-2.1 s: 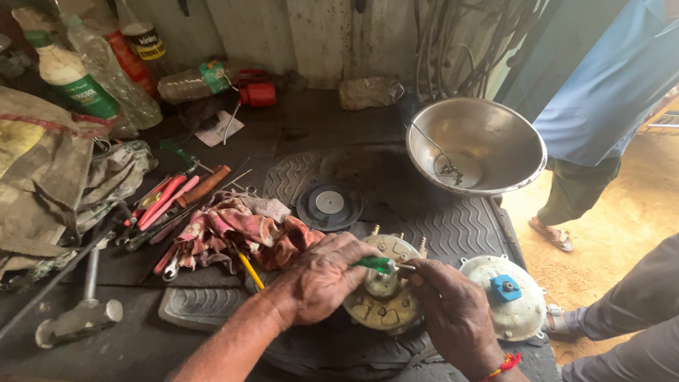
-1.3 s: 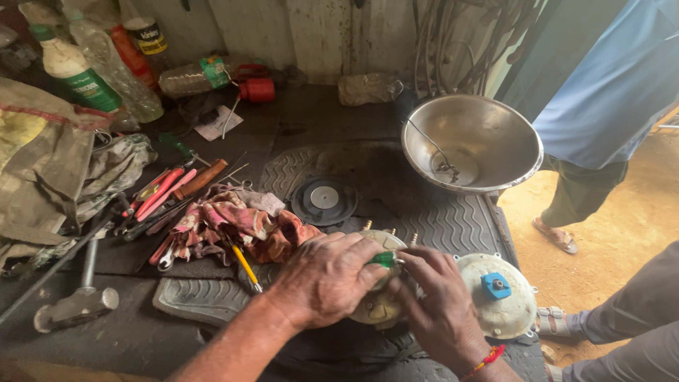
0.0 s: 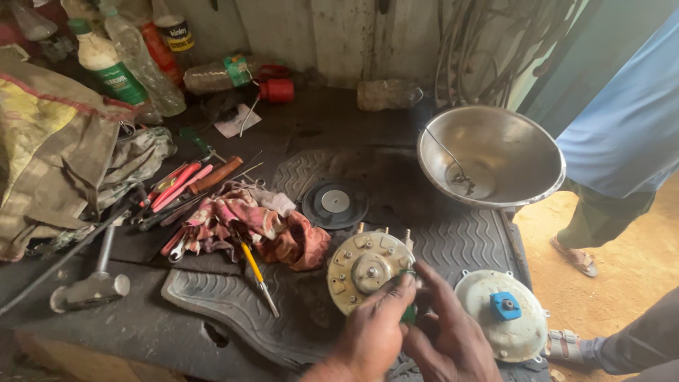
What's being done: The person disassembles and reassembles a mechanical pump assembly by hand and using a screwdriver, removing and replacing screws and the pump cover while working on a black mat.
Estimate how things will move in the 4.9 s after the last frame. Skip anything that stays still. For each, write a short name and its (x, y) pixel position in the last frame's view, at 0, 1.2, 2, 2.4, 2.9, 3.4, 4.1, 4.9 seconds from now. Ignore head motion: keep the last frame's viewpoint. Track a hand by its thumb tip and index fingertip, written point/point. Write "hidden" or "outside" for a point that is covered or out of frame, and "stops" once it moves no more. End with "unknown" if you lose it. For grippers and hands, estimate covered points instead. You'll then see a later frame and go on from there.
round metal pump assembly: (369, 272) (390, 274) (397, 276) (395, 271) (396, 275) (396, 277) (387, 270) (364, 266)
green screwdriver handle: (408, 299) (459, 286) (455, 285) (455, 284) (467, 278) (439, 241) (419, 212) (395, 196)
metal hex key: (410, 265) hidden (389, 233) (398, 241) (401, 224) (402, 224) (389, 228) (375, 222)
left hand: (408, 278)/(426, 289) (408, 230)/(402, 222) (393, 238)/(391, 226) (402, 249)/(402, 233) (403, 231)/(396, 228) (400, 234)/(394, 234) (396, 235)/(391, 230) (377, 231)/(374, 232)
right hand: (403, 328)/(420, 265) (469, 294)/(459, 270) (464, 300)/(457, 271) (463, 298)/(458, 269) (466, 289)/(461, 257) (452, 249)/(448, 229) (438, 199)/(435, 185) (394, 170)/(398, 159)

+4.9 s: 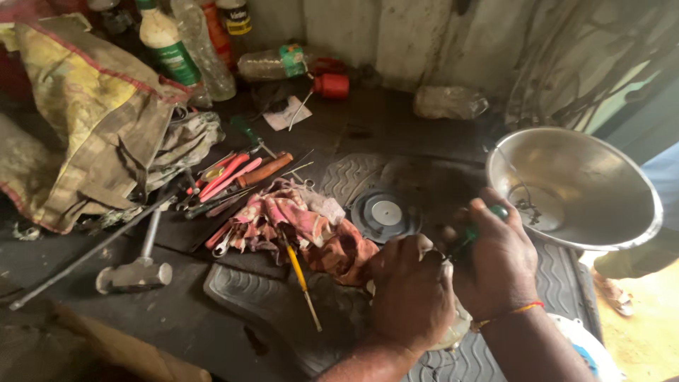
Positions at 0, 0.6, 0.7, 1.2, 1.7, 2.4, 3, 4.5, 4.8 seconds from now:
round metal pump assembly: (446, 318) (451, 308) (446, 330) (424, 303) (442, 313) (451, 309) (462, 296) (434, 311) (436, 298)
green screwdriver handle: (472, 231) (401, 205) (407, 218) (447, 292) (455, 225) (500, 291) (463, 291) (426, 224) (417, 305)
metal hex key: (446, 258) hidden hidden hidden (451, 261) (465, 264) hidden (422, 247) (429, 252)
left hand: (448, 269)/(443, 269) (449, 276)/(442, 260) (451, 277)/(442, 255) (456, 309)/(450, 252) (469, 313)/(453, 254) (483, 309)/(463, 258) (470, 292)/(470, 248) (445, 324)/(433, 264) (429, 319)/(428, 254)
right hand: (476, 203)/(480, 190) (383, 231)/(399, 205) (374, 240)/(397, 214) (426, 343)/(426, 323) (473, 209)/(461, 198) (534, 308)/(528, 289) (433, 344)/(427, 325) (430, 209)/(424, 201) (383, 322)/(387, 307)

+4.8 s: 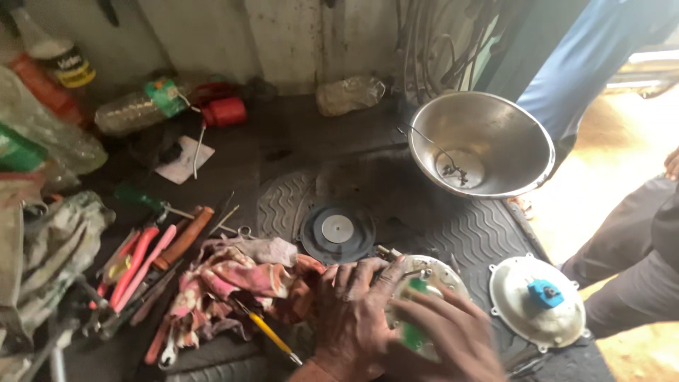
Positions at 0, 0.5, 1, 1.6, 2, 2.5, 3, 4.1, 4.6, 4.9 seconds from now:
round metal pump assembly: (424, 297) (428, 310) (431, 313) (438, 288) (437, 312) (435, 311) (449, 316) (443, 320) (448, 323) (440, 330)
green screwdriver handle: (414, 316) (399, 227) (461, 303) (401, 307) (458, 279) (510, 308) (501, 322) (458, 239) (563, 364) outside
metal hex key: (398, 256) (412, 258) (429, 273) (427, 272) (426, 271) (469, 256) (475, 279) (439, 257) (474, 279) (472, 285)
left hand: (427, 322)/(398, 258) (420, 309)/(408, 265) (416, 289)/(423, 263) (410, 289)/(411, 267) (426, 282)/(426, 269) (465, 274)/(463, 266) (470, 287)/(465, 278) (452, 292)/(461, 279) (477, 301)/(475, 290) (480, 302)/(472, 290)
right hand: (390, 349)/(389, 335) (394, 212)/(385, 197) (468, 331)/(483, 307) (378, 357)/(379, 338) (480, 298)/(467, 267) (528, 332)/(519, 307) (517, 342)/(515, 318) (459, 213)/(449, 198) (524, 344)/(537, 330) outside

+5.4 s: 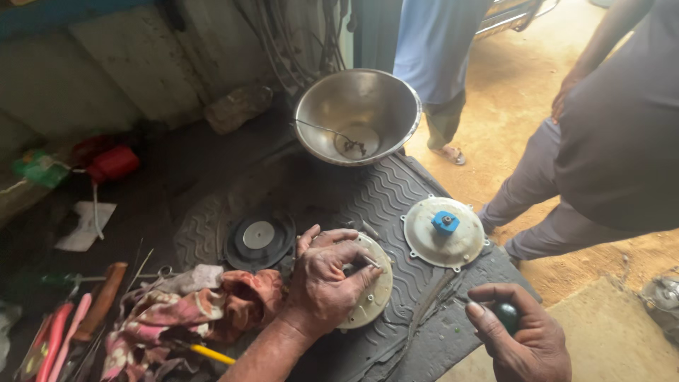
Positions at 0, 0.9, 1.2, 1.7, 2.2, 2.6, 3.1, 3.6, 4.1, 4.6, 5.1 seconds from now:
round metal pump assembly: (361, 286) (366, 281) (361, 278) (352, 277) (336, 289) (340, 260) (353, 287) (353, 266) (350, 271) stops
green screwdriver handle: (504, 315) (446, 271) (442, 275) (420, 273) (322, 252) (361, 277) (404, 306) (408, 238) (460, 306) (456, 306) (454, 310)
metal hex key: (371, 262) (394, 268) (398, 267) (388, 274) (387, 275) (386, 276) (385, 276) (368, 225) (356, 218) (387, 218) (384, 222)
left hand: (378, 272)/(372, 264) (393, 278)/(380, 273) (394, 277)/(382, 272) (387, 282)/(380, 274) (377, 303)/(376, 275) (381, 300)/(381, 271) (371, 293)/(360, 232) (331, 271)/(309, 253) (362, 222)/(369, 215) (380, 237)/(382, 232) (378, 237)/(380, 231)
right hand: (474, 311)/(476, 301) (472, 266)/(471, 257) (467, 273)/(467, 263) (460, 252)/(451, 242) (311, 262)/(325, 239) (324, 344)/(290, 304) (382, 308)/(400, 281) (390, 244)/(393, 225) (438, 312)/(442, 289) (435, 311)/(441, 293) (432, 313)/(439, 294)

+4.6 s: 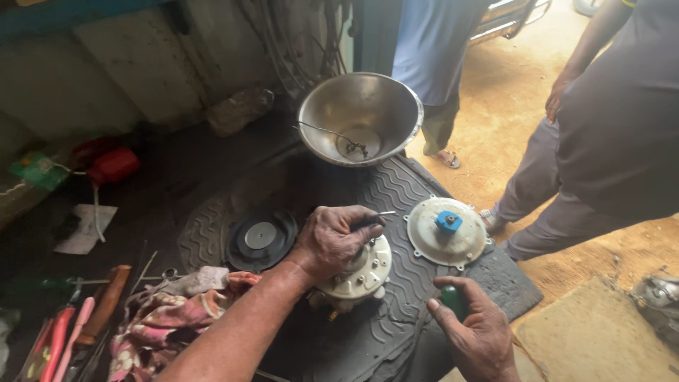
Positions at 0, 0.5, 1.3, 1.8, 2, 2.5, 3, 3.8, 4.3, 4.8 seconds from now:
round metal pump assembly: (352, 267) (352, 267) (342, 254) (357, 258) (366, 260) (354, 261) (342, 254) (373, 242) (377, 241) (357, 255)
green screwdriver handle: (453, 299) (451, 303) (445, 266) (412, 205) (395, 207) (337, 231) (310, 193) (429, 202) (440, 212) (448, 248)
metal hex key: (384, 213) (381, 217) (377, 219) (392, 223) (380, 232) hidden hidden (384, 240) (403, 233) (399, 244)
left hand: (377, 232)/(379, 227) (376, 233)/(377, 226) (376, 237)/(371, 231) (383, 239)/(381, 233) (380, 242)/(373, 234) (379, 248)/(365, 212) (390, 237)/(383, 223) (393, 254)/(386, 247) (403, 249)/(395, 245) (392, 263)/(386, 253)
right hand: (432, 304)/(437, 286) (429, 306)/(435, 287) (458, 249)/(450, 238) (428, 178)/(421, 176) (405, 180)/(396, 175) (332, 244)/(337, 221) (302, 210)/(304, 193) (421, 206)/(409, 205) (454, 183)/(440, 185) (478, 232)/(467, 226)

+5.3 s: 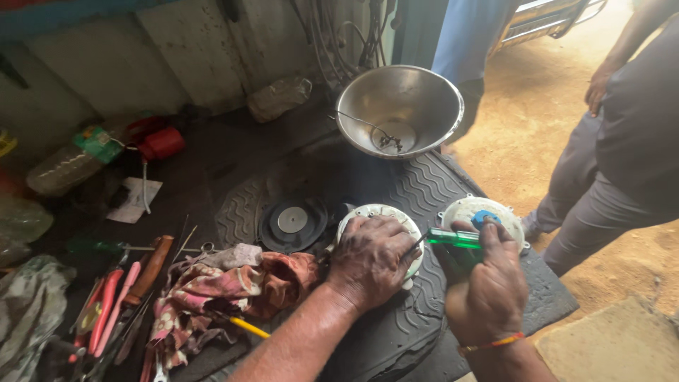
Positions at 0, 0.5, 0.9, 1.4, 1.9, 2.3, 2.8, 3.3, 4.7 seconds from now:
round metal pump assembly: (382, 244) (377, 254) (373, 254) (394, 248) (393, 244) (390, 245) (387, 247) (389, 242) (373, 255)
green screwdriver handle: (458, 239) (387, 201) hidden hidden hidden hidden hidden (484, 317) (431, 254)
metal hex key: (419, 241) (414, 238) (410, 235) (404, 231) (406, 237) (390, 236) (398, 253) (408, 255) (402, 268)
left hand: (418, 257)/(411, 249) (416, 263)/(412, 254) (420, 261)/(414, 250) (411, 243)/(409, 230) (405, 256)/(401, 246) (404, 262)/(402, 252) (406, 265)/(402, 256) (411, 263)/(406, 257) (397, 285)/(397, 265)
right hand: (496, 228)/(488, 222) (368, 199)/(376, 192) (346, 202)/(347, 189) (457, 249)/(452, 234) (455, 289)/(454, 271) (452, 287)/(451, 267) (450, 290)/(451, 269) (481, 288)/(479, 271) (447, 215)/(446, 212)

